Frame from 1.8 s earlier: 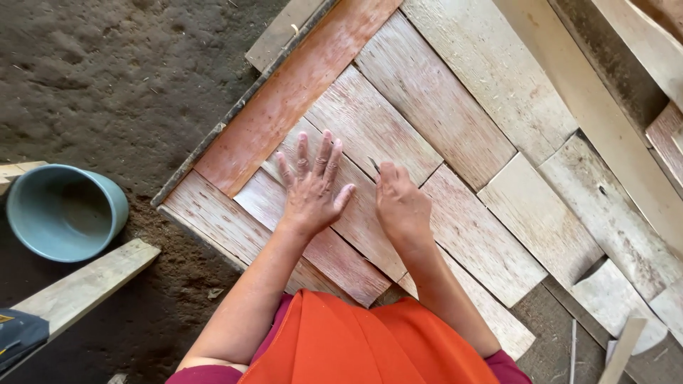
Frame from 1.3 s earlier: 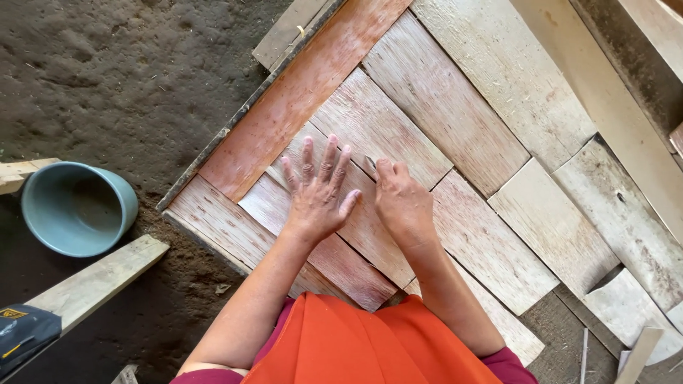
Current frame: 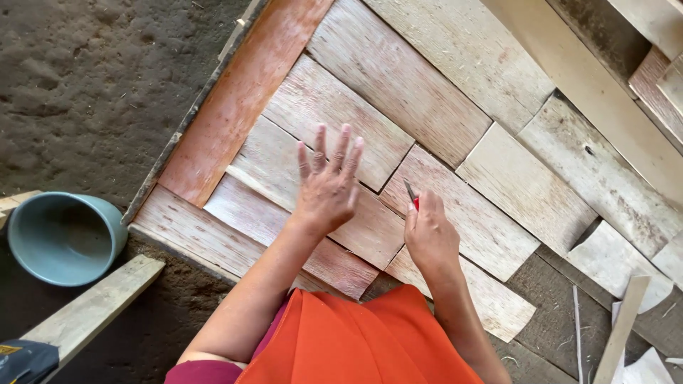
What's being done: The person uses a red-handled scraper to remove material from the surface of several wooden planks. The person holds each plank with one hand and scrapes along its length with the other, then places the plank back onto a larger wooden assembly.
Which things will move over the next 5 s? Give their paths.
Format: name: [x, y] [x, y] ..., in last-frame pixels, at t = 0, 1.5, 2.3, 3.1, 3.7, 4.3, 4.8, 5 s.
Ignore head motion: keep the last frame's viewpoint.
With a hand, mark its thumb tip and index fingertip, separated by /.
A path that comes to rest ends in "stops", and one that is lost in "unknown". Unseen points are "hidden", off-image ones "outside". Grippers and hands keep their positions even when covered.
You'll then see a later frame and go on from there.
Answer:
red-handled cutter knife: [414, 199] [420, 204] [421, 229] [384, 296] [379, 292] [397, 301] [434, 287] [433, 282]
left hand: [354, 185]/[362, 141] [393, 190]/[399, 158] [377, 206]/[382, 173] [338, 276]/[353, 239] [339, 275]/[356, 237] [341, 275]/[356, 238] [393, 278]/[407, 252] [398, 274]/[410, 252]
right hand: [411, 206]/[416, 203] [418, 210]/[422, 203] [418, 234]/[422, 226] [382, 308]/[383, 295] [380, 304]/[381, 293] [394, 310]/[396, 299] [425, 297]/[437, 270] [426, 291]/[437, 265]

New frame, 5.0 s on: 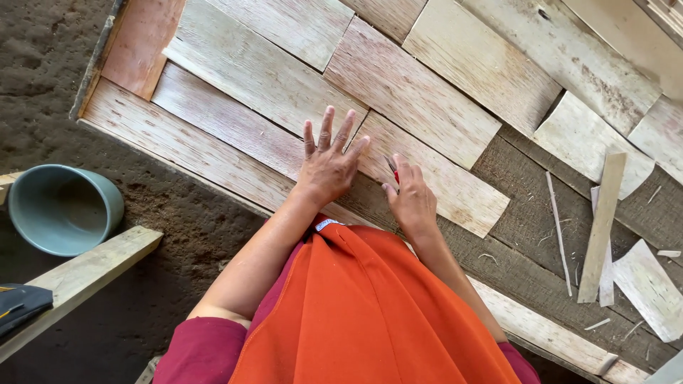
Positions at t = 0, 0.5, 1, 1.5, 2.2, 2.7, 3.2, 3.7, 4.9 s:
red-handled cutter knife: [396, 175] [394, 187] [399, 208] [430, 202] [405, 180] [413, 194] [412, 200] [415, 202] [391, 217]
peach rectangular veneer plank: [430, 174] [430, 174] [430, 174] [430, 174] [432, 179] [429, 177] [431, 182] [426, 192] [405, 212]
left hand: [356, 162]/[367, 139] [326, 147]/[331, 115] [350, 176]/[364, 148] [350, 153]/[350, 126] [353, 127]/[357, 99] [354, 126]/[358, 98] [355, 126]/[358, 100] [353, 127]/[357, 100] [333, 155]/[343, 127]
right hand: [389, 184]/[399, 157] [387, 191]/[393, 173] [392, 213]/[400, 206] [421, 212]/[436, 189] [389, 194]/[407, 160] [390, 195]/[398, 167] [392, 203]/[395, 178] [384, 210]/[395, 169] [366, 221]/[376, 180]

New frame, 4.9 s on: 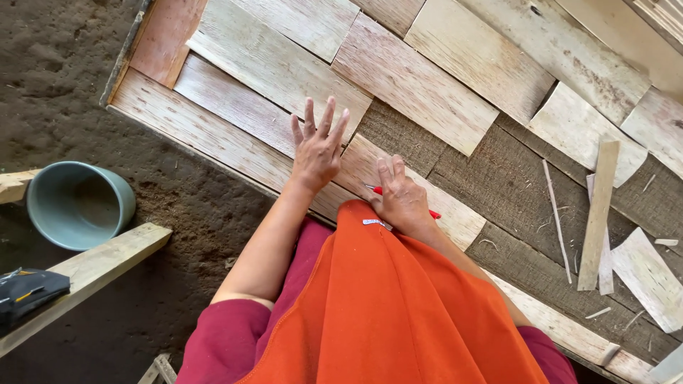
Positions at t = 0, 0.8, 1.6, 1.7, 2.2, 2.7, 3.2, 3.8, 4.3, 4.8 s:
red-handled cutter knife: [395, 197] [385, 177] [400, 180] [401, 186] [406, 199] [407, 197] [400, 193] [390, 189] [344, 155] hidden
left hand: [340, 138]/[350, 111] [341, 151]/[348, 126] [341, 155]/[354, 134] [342, 155]/[356, 134] [382, 202]/[395, 164] [381, 200]/[391, 162] [309, 151]/[318, 115] [312, 134]/[323, 111] [313, 133]/[322, 109] [312, 131]/[312, 122]
right hand: [371, 201]/[381, 162] [384, 180]/[391, 180] [393, 192]/[403, 181] [398, 195]/[405, 189] [406, 210]/[410, 204] [407, 204]/[411, 201] [357, 181]/[364, 165] [327, 179]/[339, 147] [328, 167]/[340, 146] [333, 169]/[339, 145]

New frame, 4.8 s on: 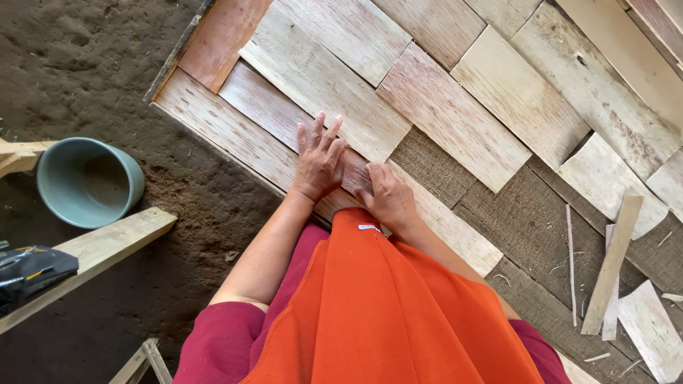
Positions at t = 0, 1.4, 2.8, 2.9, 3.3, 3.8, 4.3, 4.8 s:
red-handled cutter knife: hidden [405, 136] [420, 133] [422, 134] [409, 137] [409, 137] [410, 138] [400, 150]
left hand: [344, 151]/[346, 143] [362, 102]/[362, 72] [363, 103]/[369, 74] [363, 103]/[369, 75] [364, 103]/[368, 75] [346, 79]/[320, 43] stops
right hand: [360, 191]/[368, 168] [405, 147]/[409, 145] [421, 142]/[423, 136] [423, 139]/[425, 135] [391, 145]/[410, 126] [389, 145]/[409, 126] [390, 145]/[410, 125] [383, 135]/[381, 127]

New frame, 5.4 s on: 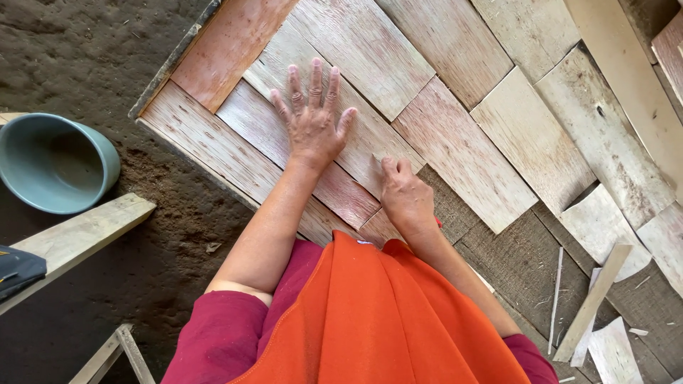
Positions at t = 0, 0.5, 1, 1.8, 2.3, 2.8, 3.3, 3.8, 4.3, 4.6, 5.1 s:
red-handled cutter knife: [406, 190] [387, 169] [416, 171] [445, 168] [432, 218] [453, 270] [476, 293] [477, 288] [480, 303] [500, 323] [564, 357]
long pale greenish veneer plank: [333, 114] [332, 112] [327, 113] [322, 115] [308, 92] stops
left hand: [356, 109]/[335, 69] [359, 109]/[336, 67] [359, 109]/[339, 68] [409, 136]/[413, 104] [399, 219]/[415, 196] [407, 277]/[419, 240] [423, 287]/[433, 252] [447, 281]/[449, 245] [463, 298]/[476, 274] [479, 330]/[499, 319] [555, 359]/[562, 337]
right hand: [392, 176]/[388, 162] [384, 174]/[389, 167] [410, 172]/[417, 168] [445, 172]/[446, 169] [426, 230]/[434, 221] [447, 280]/[454, 272] [466, 304]/[478, 291] [462, 297]/[483, 276] [474, 303]/[478, 297] [498, 321]/[499, 318] [558, 356]/[570, 353]

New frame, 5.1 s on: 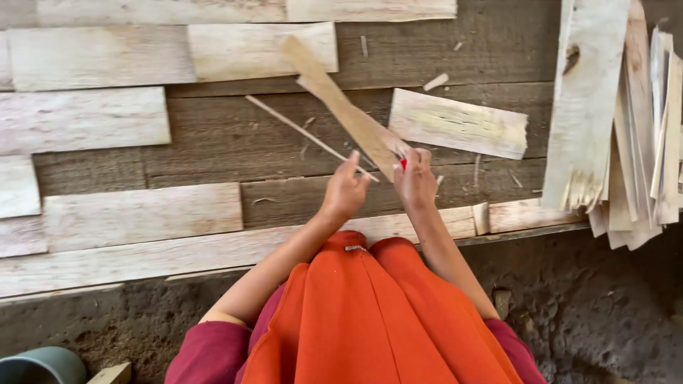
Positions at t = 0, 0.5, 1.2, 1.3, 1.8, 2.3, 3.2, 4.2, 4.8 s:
red-handled cutter knife: [403, 163] [434, 152] [481, 149] [493, 140] [485, 124] [449, 145] [383, 138] [389, 152] [368, 139]
long tan wood strip: [345, 110] [358, 104] [480, 98] [497, 94] [488, 104] stops
narrow pinkish wood strip: [361, 119] [389, 97] [545, 84] [553, 82] stops
short yellow-stained veneer plank with ragged end: [459, 124] [459, 124] [464, 126] [467, 127] [400, 123] [361, 144] stops
left hand: [368, 175]/[358, 152] [382, 138]/[382, 141] [421, 122]/[401, 109] [428, 123]/[416, 119] [338, 113]/[342, 109] [301, 151]/[277, 141] [338, 161]/[315, 136] [305, 169]/[286, 148] [335, 181]/[310, 159]
right hand: [397, 168]/[405, 155] [422, 158]/[425, 152] [475, 130]/[484, 126] [475, 120]/[487, 119] [469, 120]/[484, 99] [433, 137]/[435, 130] [378, 151]/[374, 121] [374, 155]/[378, 139] [368, 154]/[363, 126]

